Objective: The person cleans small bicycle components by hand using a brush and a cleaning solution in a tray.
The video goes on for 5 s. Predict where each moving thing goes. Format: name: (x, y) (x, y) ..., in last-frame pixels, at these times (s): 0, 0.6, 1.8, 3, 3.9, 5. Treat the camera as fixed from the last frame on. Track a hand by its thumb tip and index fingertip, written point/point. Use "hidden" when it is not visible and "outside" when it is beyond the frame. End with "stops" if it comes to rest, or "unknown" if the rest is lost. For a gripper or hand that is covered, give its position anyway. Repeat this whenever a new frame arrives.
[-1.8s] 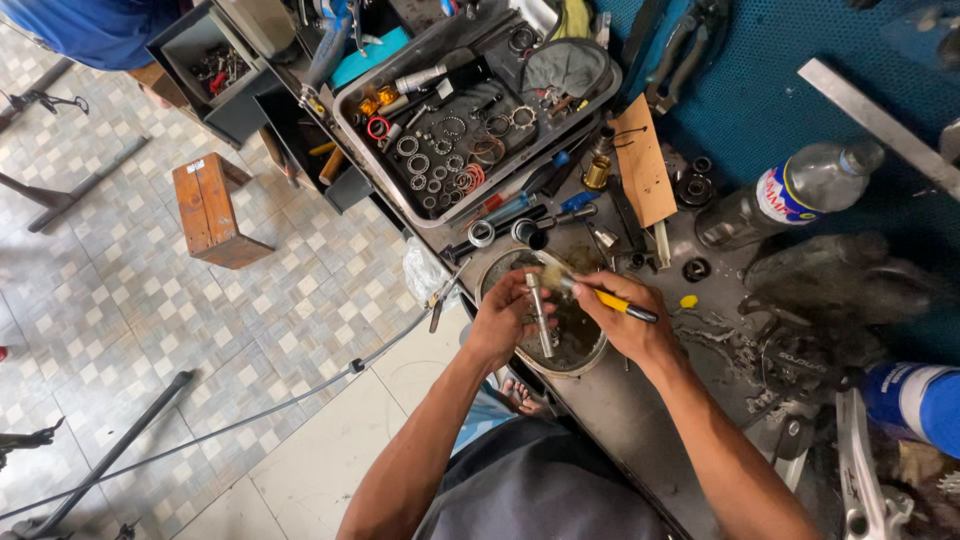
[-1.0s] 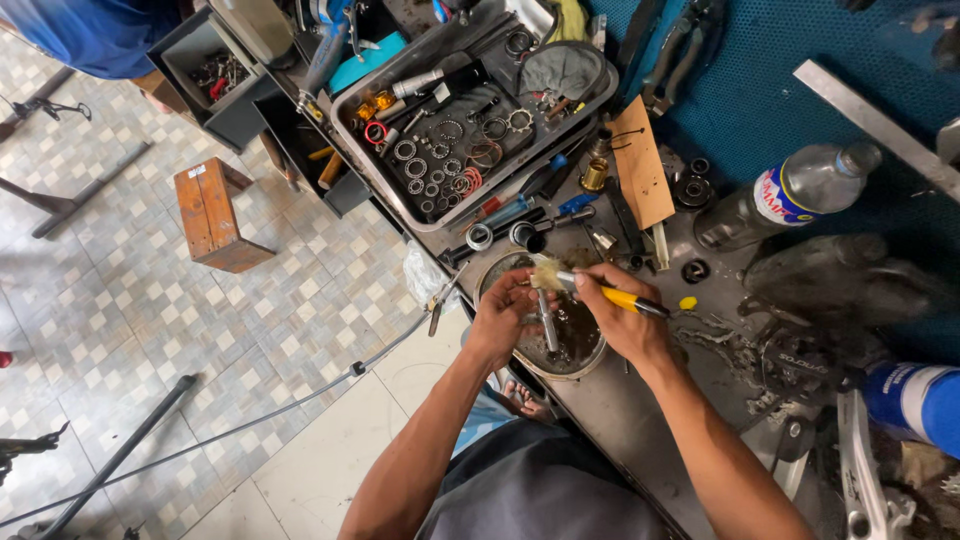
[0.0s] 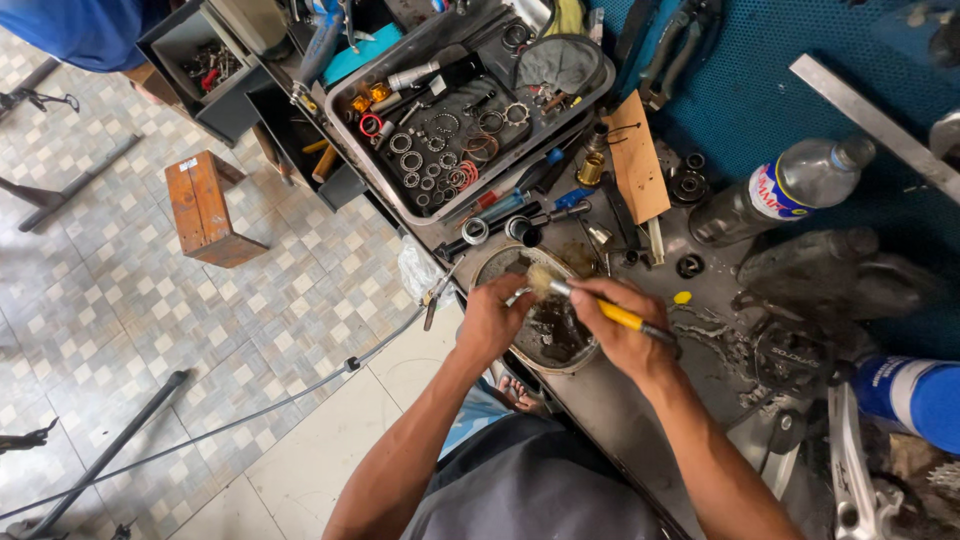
yellow-handled brush: (603, 307) (614, 301) (599, 333) (603, 328) (613, 334) (629, 363)
silver hub axle: (528, 305) (532, 288) (523, 280) (526, 279) (528, 273) hidden
left hand: (533, 295)/(529, 280) (525, 273)/(527, 252) (530, 268)/(513, 234) (533, 270)/(527, 245) (526, 271)/(526, 247) (534, 220)/(548, 184)
right hand: (578, 298)/(575, 283) (595, 281)/(586, 286) (582, 338)/(587, 310) (587, 325)/(590, 313) (595, 324)/(597, 320) (613, 350)/(613, 349)

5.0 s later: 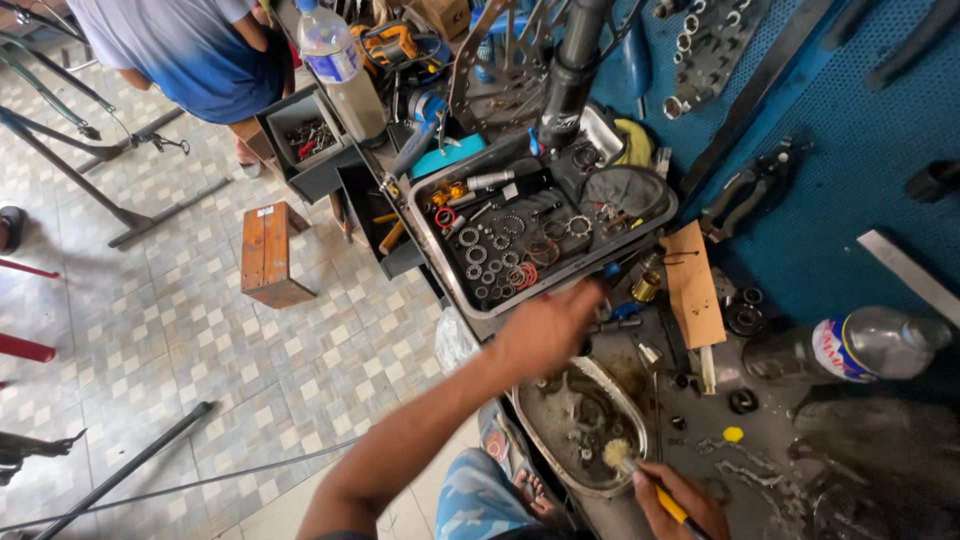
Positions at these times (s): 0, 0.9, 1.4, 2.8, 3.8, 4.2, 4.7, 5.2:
yellow-handled brush: (657, 492) (641, 482) (637, 467) (618, 420) (664, 414) (630, 422) (618, 442) (628, 446)
black derailleur cage plate: hidden hidden hidden (556, 389) (582, 365) (557, 376) (551, 365) (556, 365)
left hand: (579, 332)/(597, 302) (530, 198)/(537, 187) (566, 403)/(581, 388) (564, 394)/(571, 372) (585, 388)/(580, 353) (562, 380)/(561, 360) (549, 356)/(550, 347) (550, 347)/(550, 338)
right hand: (641, 474)/(640, 472) (629, 473)/(628, 456) (621, 459)/(629, 439) (597, 399)/(597, 384) (635, 394)/(639, 387) (614, 405)/(612, 403) (597, 427)/(600, 413) (609, 433)/(611, 419)

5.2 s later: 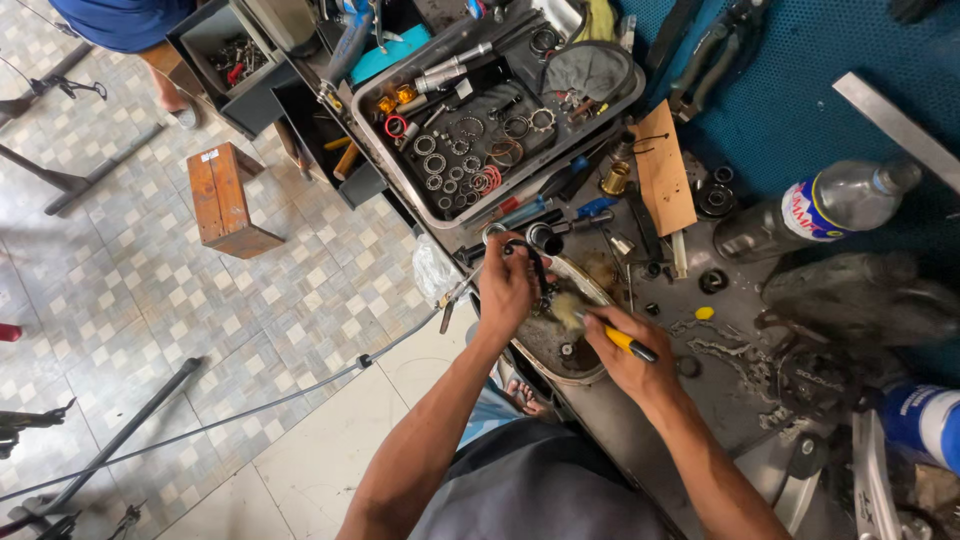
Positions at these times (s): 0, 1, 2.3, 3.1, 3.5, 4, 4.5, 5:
yellow-handled brush: (607, 330) (629, 325) (618, 328) (608, 321) (613, 312) (604, 343) (618, 322) (624, 313)
black derailleur cage plate: (531, 264) (548, 261) (536, 271) (532, 269) (535, 270) (535, 264) (563, 281) (555, 297)
left hand: (523, 247)/(522, 237) (550, 264)/(528, 241) (542, 271)/(546, 260) (540, 272)/(544, 264) (542, 271)/(546, 260) (547, 272)/(526, 277) (555, 286)/(553, 269) (552, 292)/(547, 272)
right hand: (588, 320)/(590, 308) (604, 308)/(603, 304) (596, 310)/(597, 309) (584, 316)/(585, 295) (595, 309)/(597, 289) (589, 352)/(596, 323) (601, 316)/(607, 307) (604, 305)/(602, 303)

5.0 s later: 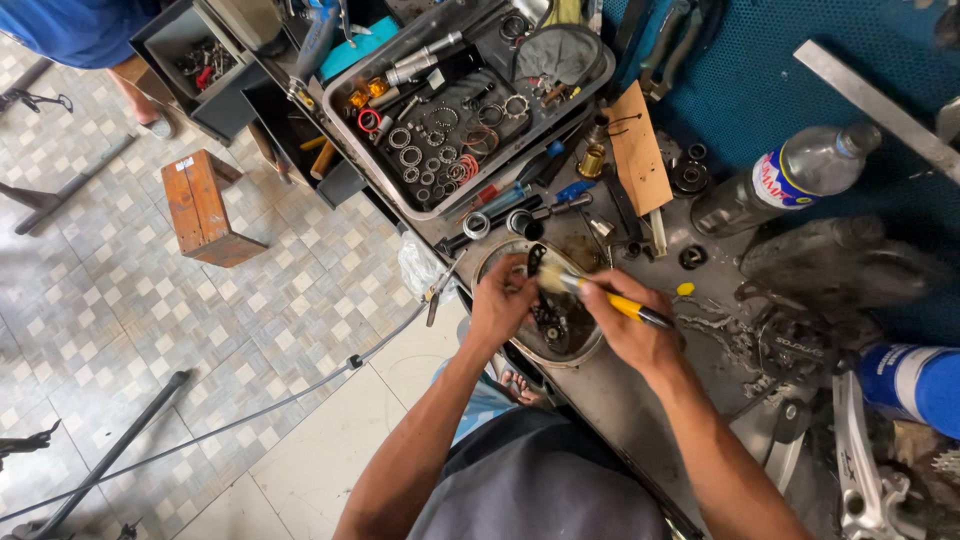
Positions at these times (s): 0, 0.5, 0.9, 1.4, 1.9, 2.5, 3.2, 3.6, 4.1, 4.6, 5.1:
yellow-handled brush: (607, 297) (592, 276) (595, 277) (609, 281) (597, 302) (603, 303) (586, 323) (616, 296) (622, 316) (626, 320) (625, 324)
black derailleur cage plate: (540, 285) (535, 305) (539, 311) (542, 289) (519, 264) (509, 262) (510, 272) (517, 265) (530, 263) (513, 204) (498, 153)
left hand: (537, 281)/(530, 261) (536, 295)/(531, 286) (542, 296)/(537, 284) (538, 284)/(538, 269) (516, 267)/(518, 256) (510, 269)/(505, 260) (507, 270)/(494, 272) (504, 265)/(497, 255) (526, 264)/(524, 249) (561, 278)/(577, 253) (518, 145)/(514, 132)
right hand: (587, 290)/(586, 289) (571, 268)/(573, 260) (577, 273)/(575, 266) (596, 268)/(591, 272) (576, 295)/(578, 284) (589, 302)/(588, 292) (569, 316)/(571, 303) (621, 287)/(608, 286) (606, 307)/(605, 299) (610, 313)/(610, 301) (611, 315)/(611, 303)

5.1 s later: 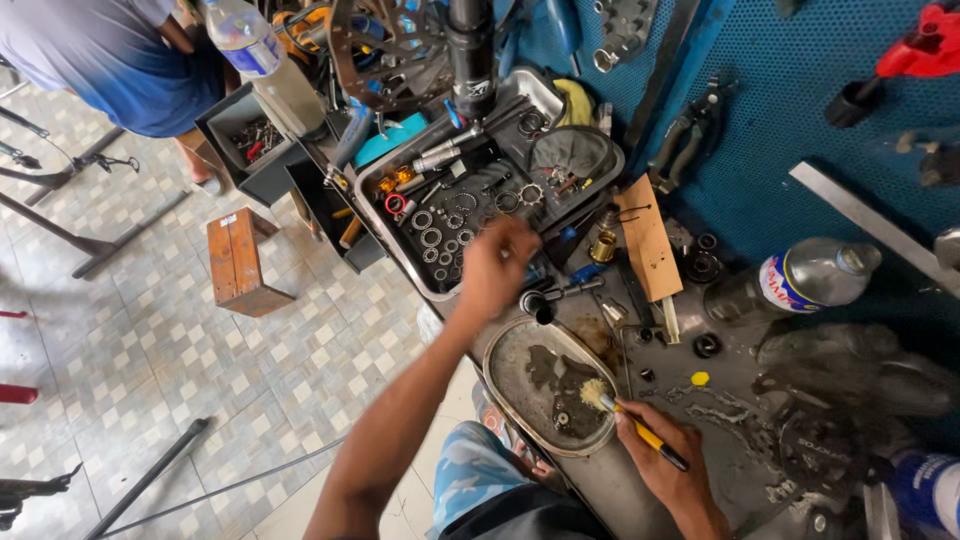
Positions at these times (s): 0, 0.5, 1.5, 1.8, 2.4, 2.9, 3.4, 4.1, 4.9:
yellow-handled brush: (634, 426) (636, 420) (621, 425) (611, 437) (599, 415) (613, 413) (621, 415) (613, 414) (632, 418)
black derailleur cage plate: (510, 252) (509, 162) (510, 191) stops
small black jockey wheel: hidden hidden hidden (544, 383) (539, 394) (547, 388) (541, 385) (546, 384) (565, 415)
left hand: (530, 243)/(527, 230) (508, 167)/(497, 164) (558, 429)/(566, 401) (542, 388)/(540, 369) (534, 383)/(539, 364) (541, 381)/(548, 365) (533, 384)/(541, 370) (535, 386)/(540, 370) (563, 417)/(563, 402)
right hand: (620, 415)/(620, 401) (623, 413)/(626, 396) (607, 420)/(611, 402) (594, 433)/(603, 417) (579, 401)/(580, 391) (594, 403)/(593, 393) (602, 409)/(605, 401) (597, 402)/(597, 395) (619, 408)/(620, 401)

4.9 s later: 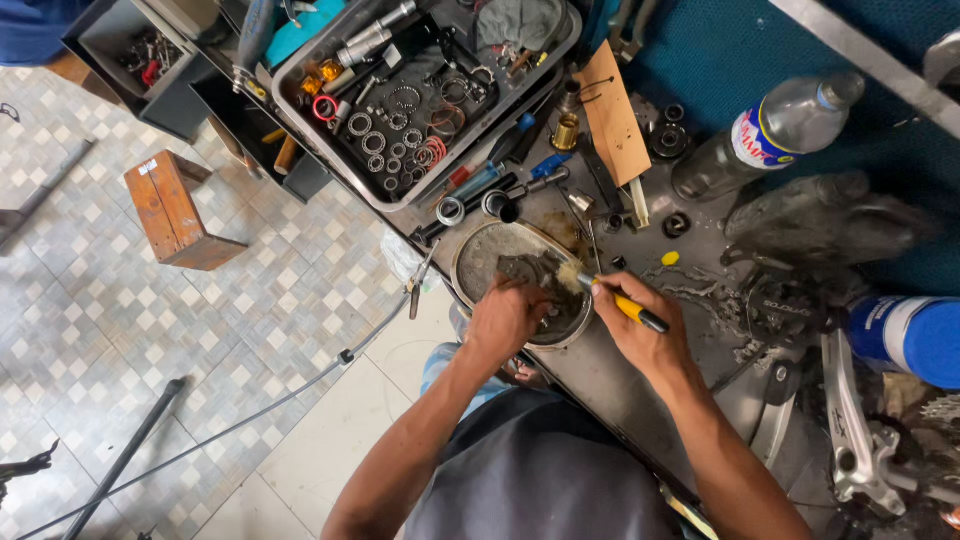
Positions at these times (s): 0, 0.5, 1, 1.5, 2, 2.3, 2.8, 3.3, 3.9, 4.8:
yellow-handled brush: (612, 297) (609, 301) (599, 303) (597, 301) (590, 294) (573, 285) (598, 281) (578, 293) (596, 292) (568, 287)
small black jockey wheel: hidden hidden hidden (503, 271) (493, 249) (510, 272) (522, 272) (512, 265) (515, 261) (507, 266)
left hand: (544, 309)/(543, 296) (510, 299)/(521, 268) (503, 313)/(506, 265) (513, 278)/(507, 255) (490, 262)/(498, 239) (507, 271)/(515, 250) (512, 273)/(511, 262) (518, 267)/(514, 260) (506, 261)/(504, 250) (513, 269)/(508, 263)
right hand: (598, 289)/(599, 284) (592, 293)/(597, 284) (584, 297)/(588, 288) (582, 298)/(586, 291) (576, 294)/(582, 285) (552, 277)/(553, 269) (581, 276)/(585, 267) (557, 284)/(559, 269) (577, 286)/(579, 269) (547, 277)/(545, 262)

